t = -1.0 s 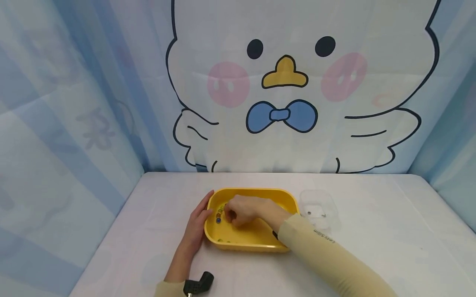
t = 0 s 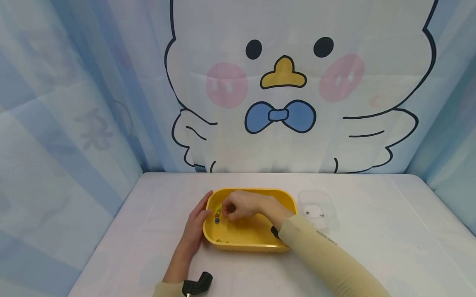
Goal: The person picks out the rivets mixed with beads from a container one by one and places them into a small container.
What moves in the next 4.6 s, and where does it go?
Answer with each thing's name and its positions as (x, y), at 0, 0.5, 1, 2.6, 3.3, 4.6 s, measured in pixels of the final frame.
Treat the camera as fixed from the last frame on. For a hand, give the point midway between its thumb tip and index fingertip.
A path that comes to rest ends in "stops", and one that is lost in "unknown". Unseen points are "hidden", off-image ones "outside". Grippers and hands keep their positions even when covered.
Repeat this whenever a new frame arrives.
small metal rivet: (225, 217) (227, 212) (235, 206) (291, 190) (303, 196) (306, 206)
right hand: (229, 217) (232, 212) (240, 207) (294, 190) (306, 198) (286, 189)

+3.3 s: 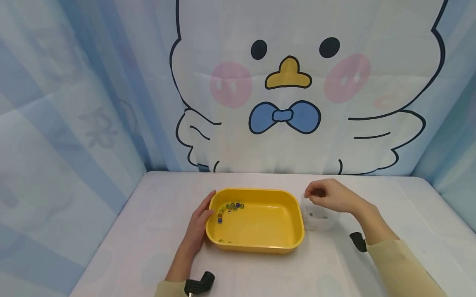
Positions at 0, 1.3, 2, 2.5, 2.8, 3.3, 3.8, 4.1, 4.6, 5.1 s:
small metal rivet: (306, 197) (310, 207) stops
right hand: (309, 199) (290, 190) (259, 187) (243, 189) (236, 193) (231, 201) (230, 205) (230, 209) (230, 211) (229, 215)

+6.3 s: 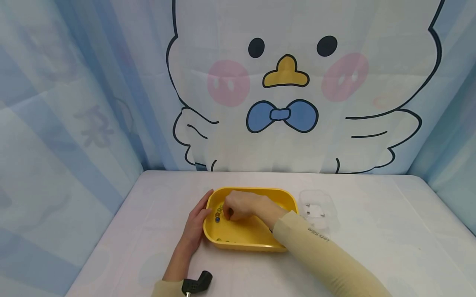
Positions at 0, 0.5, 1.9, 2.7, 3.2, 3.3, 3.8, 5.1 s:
small metal rivet: (227, 218) (227, 217) (226, 214) (238, 202) (256, 193) (260, 192) (281, 194) (308, 200)
right hand: (231, 218) (231, 216) (229, 214) (242, 202) (260, 193) (264, 193) (284, 194) (310, 202)

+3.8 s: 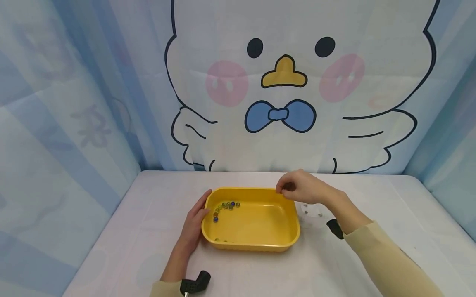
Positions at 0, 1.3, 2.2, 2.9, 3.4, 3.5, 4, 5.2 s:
small metal rivet: (279, 193) (306, 200) hidden hidden hidden hidden hidden hidden
right hand: (282, 193) (308, 202) (292, 189) (265, 184) (250, 183) (248, 183) (236, 187) (228, 205)

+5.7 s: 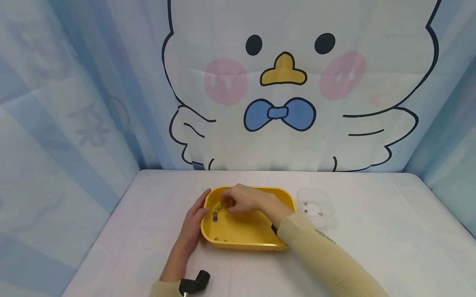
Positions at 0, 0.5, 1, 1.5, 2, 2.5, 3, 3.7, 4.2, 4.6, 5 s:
small metal rivet: hidden hidden hidden (224, 213) (224, 216) (226, 216) (225, 216) (228, 212) (233, 201) (244, 193) (255, 190)
right hand: (227, 208) (225, 210) (225, 211) (228, 213) (229, 216) (229, 216) (230, 216) (233, 211) (239, 202) (249, 194) (260, 191)

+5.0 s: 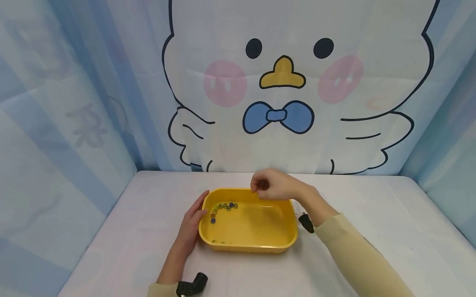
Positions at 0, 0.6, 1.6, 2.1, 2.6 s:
small metal rivet: (254, 191) (279, 188) (303, 198) hidden hidden
right hand: (258, 193) (283, 190) (306, 199) (305, 198) unknown

